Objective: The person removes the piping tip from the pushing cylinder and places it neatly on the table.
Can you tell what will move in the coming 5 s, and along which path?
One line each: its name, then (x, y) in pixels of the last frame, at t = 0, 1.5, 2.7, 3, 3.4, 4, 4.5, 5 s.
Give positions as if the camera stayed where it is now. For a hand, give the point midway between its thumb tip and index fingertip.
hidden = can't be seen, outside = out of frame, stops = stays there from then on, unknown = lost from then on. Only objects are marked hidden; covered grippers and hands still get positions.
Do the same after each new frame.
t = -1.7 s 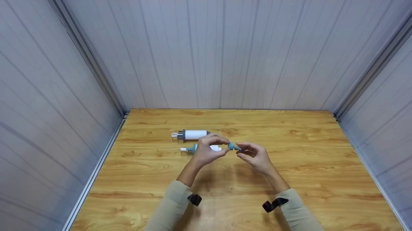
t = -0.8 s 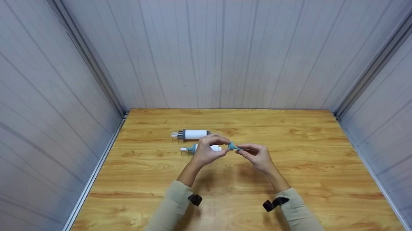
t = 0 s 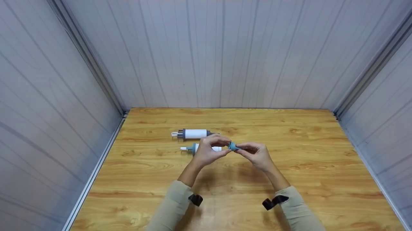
teal screw ring: (232, 146) (235, 147) (236, 146) (239, 146) (245, 144) (255, 141) (266, 139) (273, 137)
teal piping tip: (238, 149) (238, 148) (235, 147) (234, 147) (234, 146) (238, 141) (245, 137) (249, 136)
left hand: (229, 145) (231, 147) (229, 147) (228, 147) (228, 146) (232, 140) (238, 136) (242, 135)
right hand: (235, 148) (234, 146) (237, 146) (239, 145) (244, 144) (256, 142) (266, 139) (273, 137)

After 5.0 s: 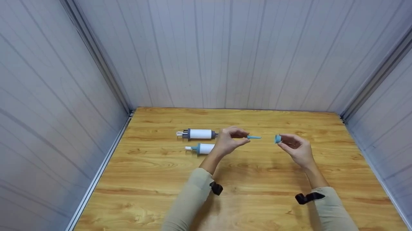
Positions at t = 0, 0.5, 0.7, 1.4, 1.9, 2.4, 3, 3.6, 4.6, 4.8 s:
teal screw ring: (278, 139) (279, 141) (279, 142) (280, 147) (282, 150) (283, 152) stops
teal piping tip: (254, 137) (253, 138) (253, 139) (254, 147) (255, 150) (255, 152) stops
left hand: (247, 136) (248, 137) (248, 138) (249, 146) (250, 149) (250, 151) (250, 152) (250, 152) (249, 143) (247, 139)
right hand: (278, 139) (278, 141) (278, 141) (278, 146) (281, 149) (282, 151) (281, 152) (281, 153) (281, 149) (279, 148)

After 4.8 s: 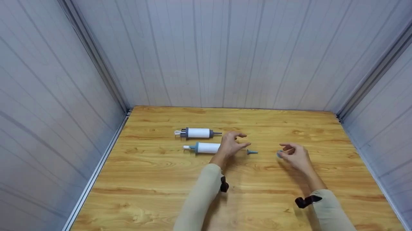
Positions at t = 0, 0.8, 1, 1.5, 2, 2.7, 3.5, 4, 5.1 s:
left hand: (246, 138) (232, 127) (226, 126) (210, 125) (200, 128) (192, 131) (190, 133) (189, 131) (194, 129)
right hand: (277, 147) (265, 146) (261, 145) (257, 144) (258, 142) (260, 140) (261, 140) (262, 137) (261, 133)

